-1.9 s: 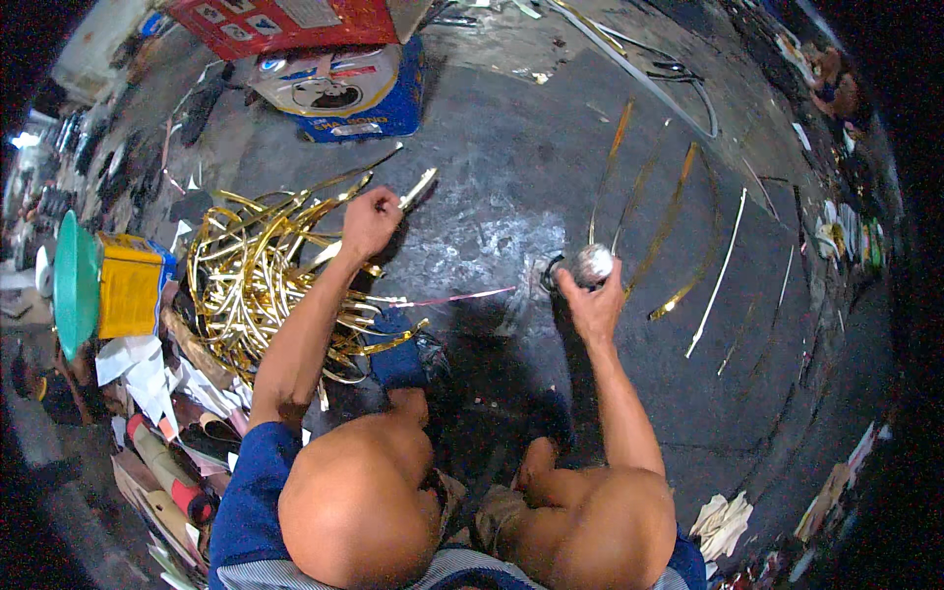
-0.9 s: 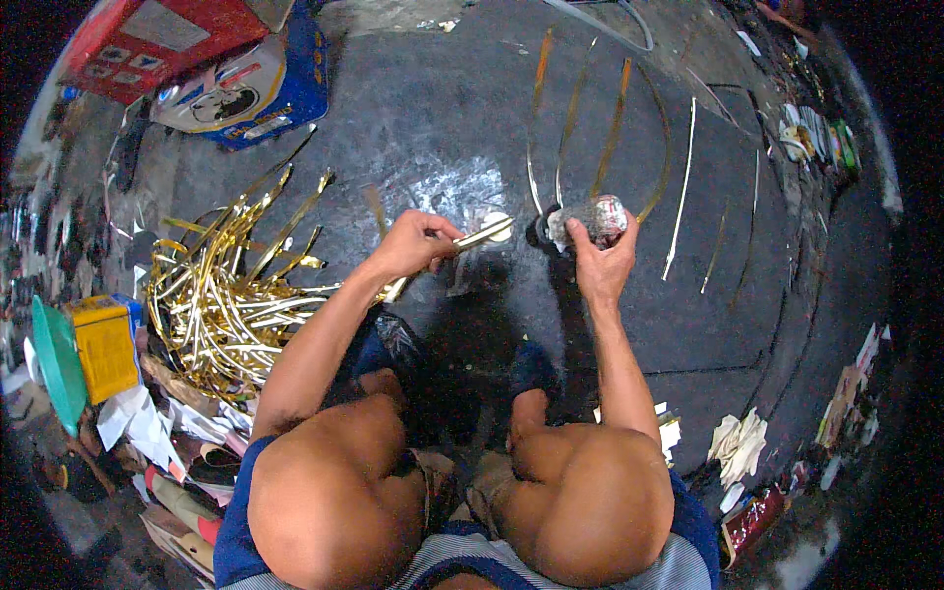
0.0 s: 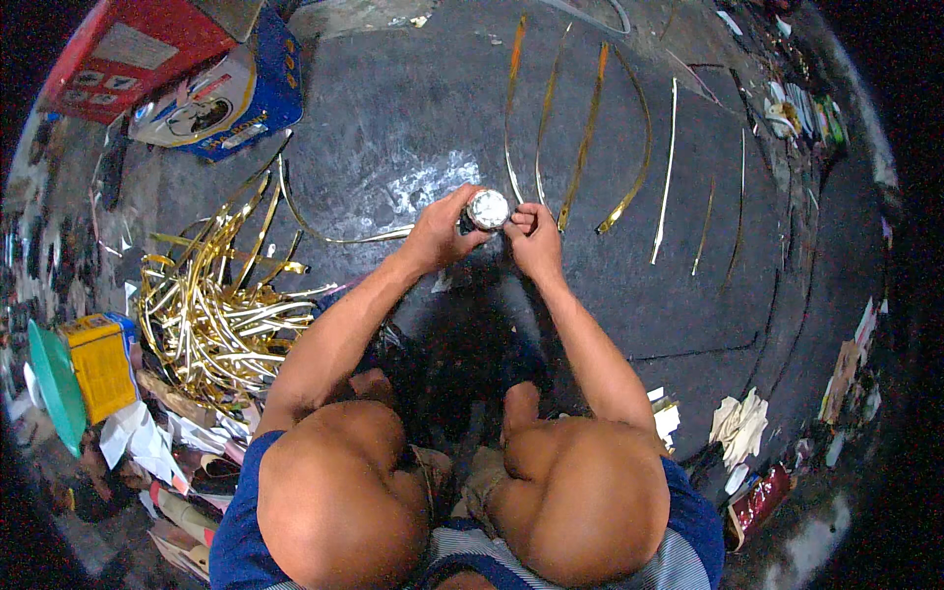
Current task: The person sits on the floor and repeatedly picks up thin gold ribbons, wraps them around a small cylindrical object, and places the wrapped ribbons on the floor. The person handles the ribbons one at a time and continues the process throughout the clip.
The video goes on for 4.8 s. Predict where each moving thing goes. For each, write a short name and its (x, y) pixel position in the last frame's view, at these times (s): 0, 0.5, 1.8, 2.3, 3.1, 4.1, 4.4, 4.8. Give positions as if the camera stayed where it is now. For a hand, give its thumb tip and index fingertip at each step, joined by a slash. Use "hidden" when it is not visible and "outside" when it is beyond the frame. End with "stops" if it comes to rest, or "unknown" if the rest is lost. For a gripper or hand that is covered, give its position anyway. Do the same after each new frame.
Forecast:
small cylindrical glue bottle: (485, 211) (501, 214) (440, 210) (478, 216) (562, 208) (497, 217) (495, 218) (492, 211)
thin gold ribbon: (336, 240) (444, 227) (683, 164) (702, 179) stops
thin gold ribbon: hidden hidden (261, 222) (355, 232) (412, 240) (377, 247) (514, 215) (654, 148)
left hand: (487, 238)/(485, 195) (485, 234)/(485, 201) (249, 226)/(245, 213) (373, 218)/(376, 208) (440, 236)/(448, 233) (499, 237)/(500, 200) (483, 238)/(485, 205) (488, 232)/(490, 197)
right hand: (506, 226)/(522, 206) (605, 197)/(619, 173) (690, 265)/(677, 255) (468, 236)/(491, 183) (538, 209)/(574, 196) (518, 217)/(521, 210) (597, 203)/(600, 191) (823, 128)/(811, 104)

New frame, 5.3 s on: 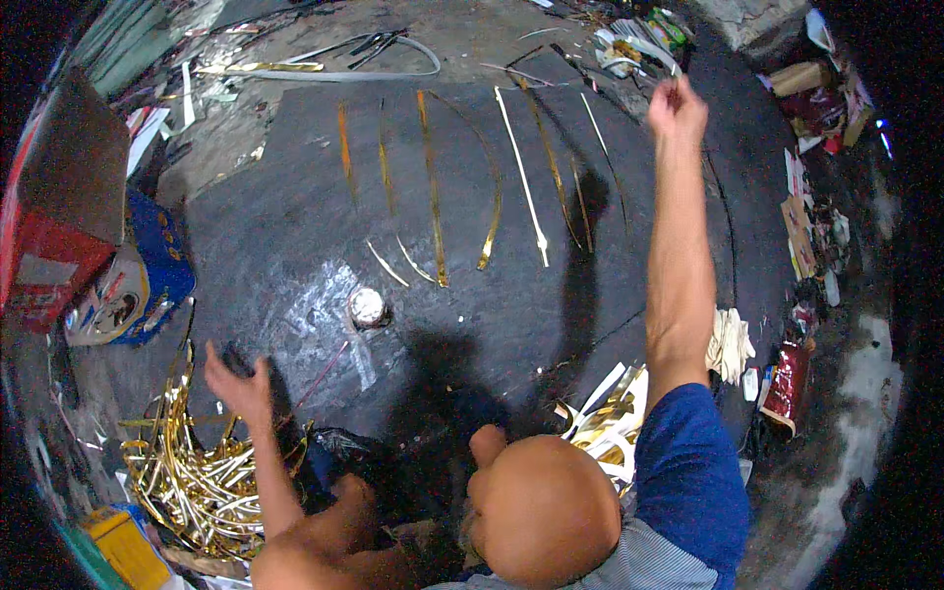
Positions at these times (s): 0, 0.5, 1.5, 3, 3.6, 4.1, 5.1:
small cylindrical glue bottle: (367, 308) (367, 308) (349, 300) (380, 297) (376, 305) (376, 305) (375, 273)
thin gold ribbon: (637, 44) (594, 172) stops
thin gold ribbon: hidden (220, 419) (298, 388) (291, 368) outside (667, 136) (630, 200)
thin gold ribbon: hidden hidden hidden hidden hidden (194, 348) (326, 383)
left hand: (259, 364)/(214, 344) (216, 411)/(209, 410) (336, 355)/(341, 323) (384, 319)/(370, 285) (359, 320)/(345, 276) (198, 345)/(186, 333) (336, 349)/(339, 327)
right hand: (680, 81)/(678, 77) (617, 253)/(616, 251) (347, 316)/(362, 274) (405, 284)/(406, 284) (684, 27)/(678, 23) (698, 200)/(698, 204) (365, 289)/(389, 259)

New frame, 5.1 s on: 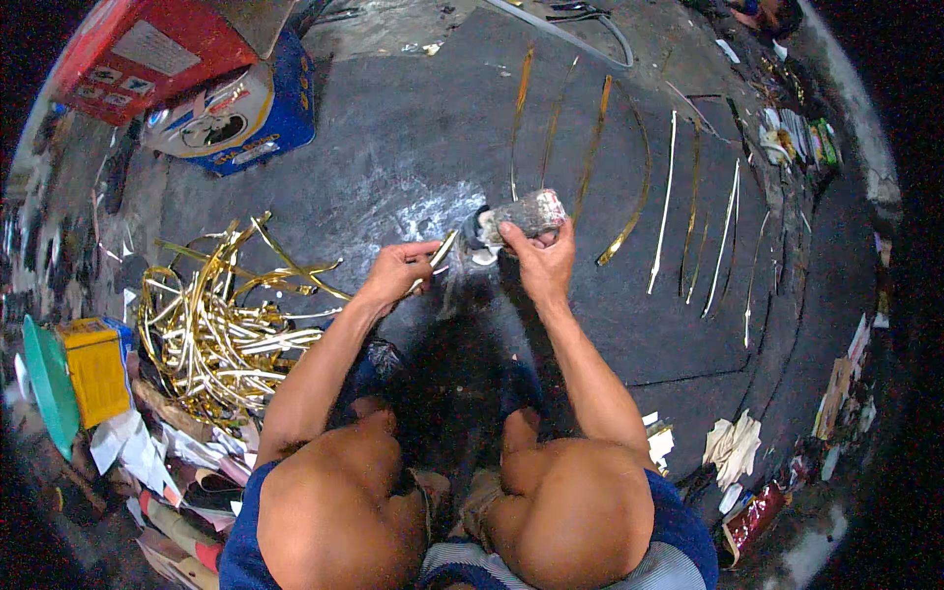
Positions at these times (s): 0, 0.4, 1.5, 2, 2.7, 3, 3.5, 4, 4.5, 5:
small cylindrical glue bottle: (519, 218) (553, 232) (497, 245) (499, 247) (502, 245) (502, 245) (499, 246) (530, 229) (542, 241) (553, 245)
thin gold ribbon: (398, 295) (416, 276) (375, 260) (393, 266) (457, 119) (486, 61) (488, 124) stops
thin gold ribbon: hidden hidden hidden hidden (289, 280) (289, 280) (292, 273) (300, 281) (329, 283) (387, 281)
left hand: (431, 268)/(442, 248) (442, 273)/(456, 263) (494, 264)/(500, 225) (489, 261)/(498, 229) (430, 266)/(424, 207) (313, 292)/(311, 260) (323, 274)/(322, 264) (316, 290)/(325, 271) (374, 282)/(371, 272) (420, 271)/(414, 267)
right hand: (500, 228)/(532, 211) (531, 238)/(569, 225) (504, 246)/(510, 239) (586, 231)/(594, 224) unknown

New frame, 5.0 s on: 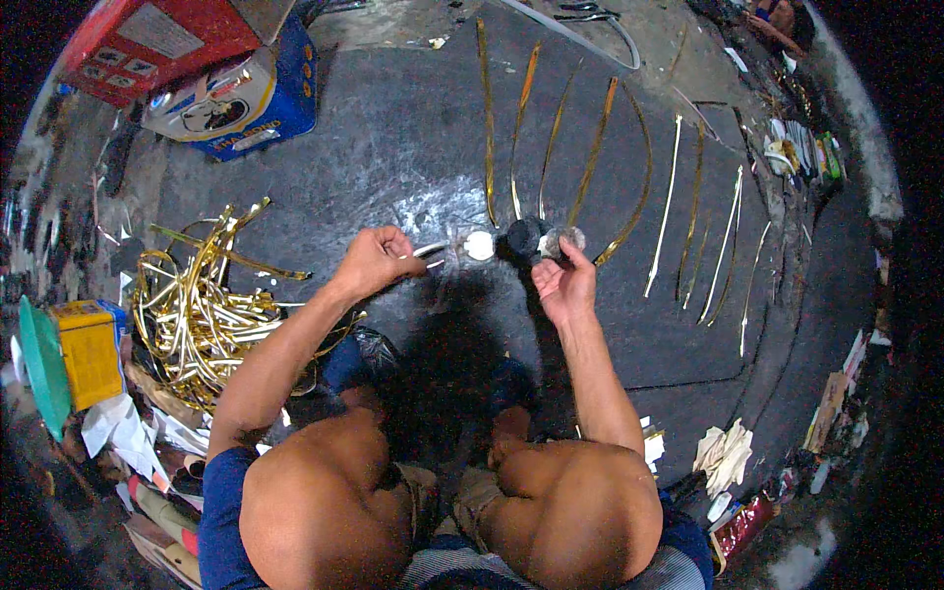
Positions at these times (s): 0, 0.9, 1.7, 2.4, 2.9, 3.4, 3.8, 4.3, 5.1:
small cylindrical glue bottle: (546, 242) (571, 223) (489, 239) (495, 241) (485, 244) (485, 244) (500, 227) (479, 244) (487, 238)
thin gold ribbon: (376, 273) (387, 274) (365, 281) (617, 212) (480, 154) (391, 130) stops
thin gold ribbon: hidden hidden hidden hidden hidden (253, 284) (332, 303) (381, 338) (366, 265)
left hand: (410, 263)/(405, 259) (439, 253)/(445, 245) (490, 262)/(490, 220) (498, 260)/(500, 226) (309, 276)/(307, 240) (279, 275)/(280, 265) (408, 269)/(420, 256) (416, 279)/(438, 259) (450, 243)/(456, 230)
right hand: (563, 239)/(553, 242) (552, 231)/(579, 221) (504, 247)/(515, 234) (814, 200)/(793, 144) outside (494, 193)/(490, 178) (483, 247)/(509, 216) (464, 257)/(503, 224) (478, 254)/(507, 219)

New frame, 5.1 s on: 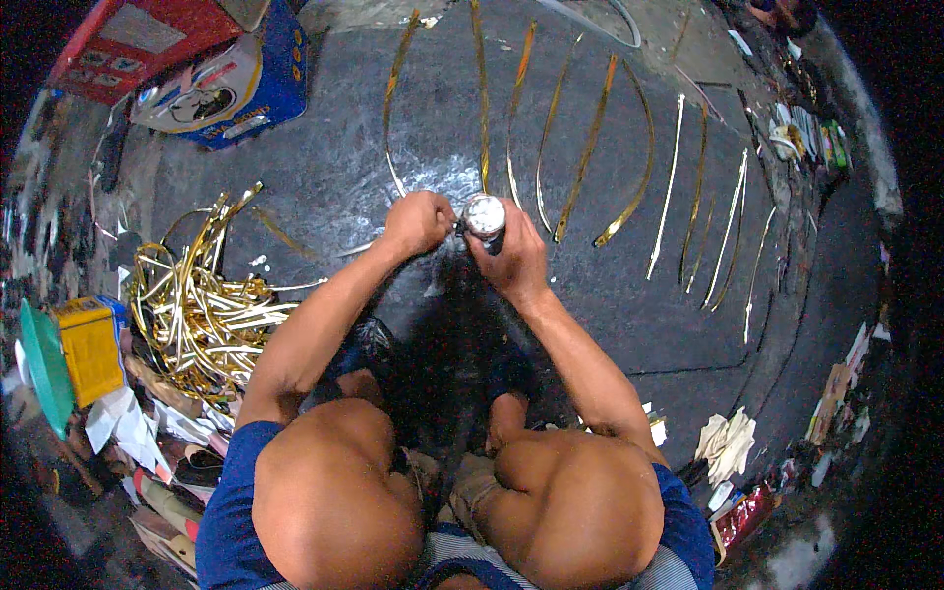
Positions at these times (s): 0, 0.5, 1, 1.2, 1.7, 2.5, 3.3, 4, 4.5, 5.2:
small cylindrical glue bottle: (482, 218) (474, 214) (476, 213) (484, 213) (480, 218) (493, 220) (543, 214) (486, 219) (480, 215) (504, 218)
thin gold ribbon: (361, 248) (370, 226) (512, 215) (634, 188) outside (436, 90) stops
thin gold ribbon: hidden hidden hidden hidden hidden (293, 231) (398, 266) (349, 285) (351, 282) (653, 194)
left hand: (446, 224)/(452, 210) (484, 237)/(482, 200) (476, 236)/(475, 202) (482, 234)/(482, 197) (288, 200)/(275, 175) (323, 214)/(318, 213) (435, 248)/(447, 231) (471, 240)/(481, 195) (480, 240)/(483, 195) (489, 241)/(492, 202)
right hand: (474, 235)/(503, 198) (503, 222)/(510, 209) (611, 206)/(630, 187) (838, 212)/(836, 159) unknown

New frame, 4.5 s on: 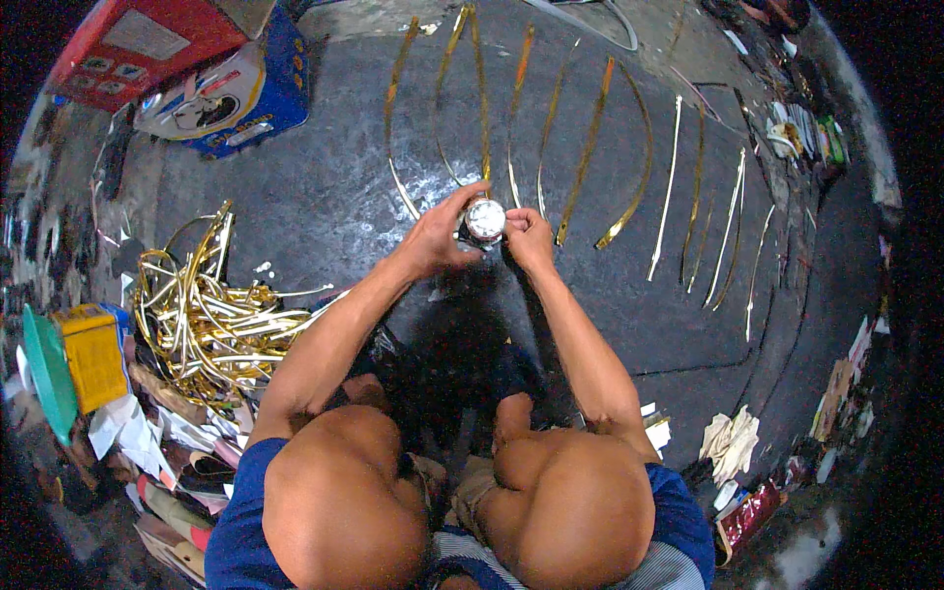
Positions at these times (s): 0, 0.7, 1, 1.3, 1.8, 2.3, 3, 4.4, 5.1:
small cylindrical glue bottle: (482, 220) (506, 222) (495, 223) (495, 223) (495, 223) (487, 208) (569, 219) (479, 226) (492, 223)
thin gold ribbon: (354, 288) (653, 196) outside outside (328, 138) stops
thin gold ribbon: hidden hidden hidden hidden (228, 311) (331, 303) (402, 270) (369, 264) (644, 199)
left hand: (482, 244)/(486, 200) (491, 246)/(495, 207) (480, 244)/(482, 201) (322, 291)/(315, 263) (225, 288)/(223, 286) (392, 264)/(400, 243) (443, 249)/(450, 241) (468, 242)/(478, 209) (475, 242)/(486, 207)
right hand: (499, 224)/(508, 216) (791, 194)/(775, 146) unknown

